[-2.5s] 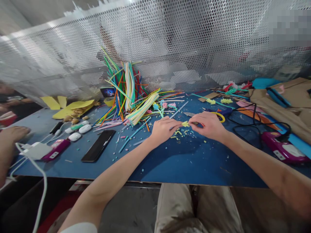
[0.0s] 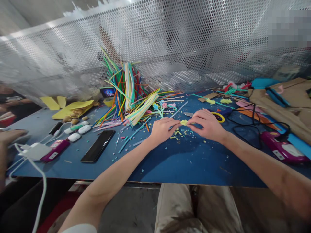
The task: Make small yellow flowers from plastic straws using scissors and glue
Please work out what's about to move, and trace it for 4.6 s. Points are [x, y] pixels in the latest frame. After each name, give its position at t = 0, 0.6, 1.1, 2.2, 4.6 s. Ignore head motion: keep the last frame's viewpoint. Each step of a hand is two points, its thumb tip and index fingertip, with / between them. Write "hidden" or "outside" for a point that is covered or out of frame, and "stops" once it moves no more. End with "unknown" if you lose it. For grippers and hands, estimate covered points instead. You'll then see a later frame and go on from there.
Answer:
blue hot glue gun: [224, 112] [224, 112] [224, 112] [225, 113] [211, 125]
right hand: [189, 126]/[188, 125] [193, 122]/[188, 115] [193, 122]/[188, 116] [225, 115]/[214, 111] [207, 132]/[207, 131]

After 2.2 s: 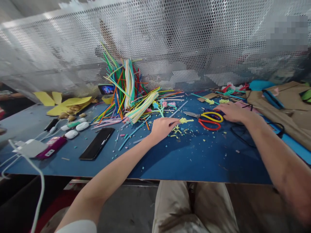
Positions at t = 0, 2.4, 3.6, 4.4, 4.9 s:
blue hot glue gun: [224, 113] [212, 123] [217, 106] [211, 116] [211, 116]
right hand: [224, 115]/[213, 110] [207, 131]/[207, 129] [212, 112]/[213, 110] [179, 132]/[182, 130] [180, 131]/[183, 130]

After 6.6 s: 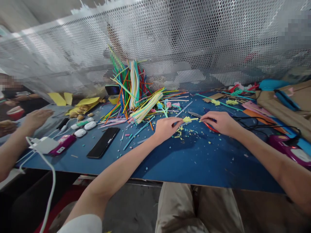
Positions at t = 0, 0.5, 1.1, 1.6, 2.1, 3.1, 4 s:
right hand: [204, 120]/[200, 121] [203, 123]/[199, 124] [204, 119]/[206, 120] [200, 122]/[201, 122] [199, 123]/[200, 123] [198, 126]/[198, 126] [199, 126]/[199, 127]

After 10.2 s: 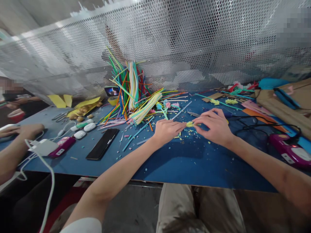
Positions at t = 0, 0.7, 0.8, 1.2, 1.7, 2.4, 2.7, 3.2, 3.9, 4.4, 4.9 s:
yellow straw flower: [190, 124] [190, 122] [189, 123] [189, 124] [186, 120] [186, 120] [186, 119] [185, 119] [183, 115] [181, 113] [180, 112]
red and yellow scissors: [202, 117] [202, 117] [202, 117] [202, 117] [202, 117] [203, 118] [203, 119] [203, 119] [210, 105] [209, 108] [206, 112]
left hand: [185, 128]/[185, 126] [184, 125]/[184, 124] [184, 125]/[184, 124] [184, 128]/[185, 128] [184, 124]/[183, 125] [183, 123]/[183, 125] [183, 124]/[183, 125] [182, 123]/[182, 124] [181, 120]/[181, 121] [179, 118]/[179, 119] [179, 117]/[179, 118]
right hand: [197, 126]/[195, 124] [200, 123]/[198, 122] [200, 123]/[198, 123] [200, 123]/[197, 123] [210, 125]/[211, 123] [206, 126]/[212, 123] [207, 126]/[212, 125] [215, 129]/[215, 123] [206, 114]/[214, 115] [205, 117]/[215, 115] [203, 121]/[213, 118]

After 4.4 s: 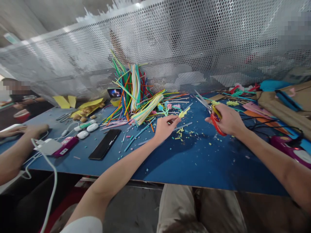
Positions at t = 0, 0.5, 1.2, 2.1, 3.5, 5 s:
yellow straw flower: [182, 114] [181, 113] [180, 112] [181, 113] [181, 113] [188, 121]
red and yellow scissors: [210, 109] [207, 114] [204, 117] [202, 118] [203, 119] [202, 123]
right hand: [206, 118]/[216, 116] [204, 122]/[214, 120] [201, 126]/[211, 119] [201, 126]/[208, 119] [205, 123]/[209, 123] [207, 123]/[206, 119]

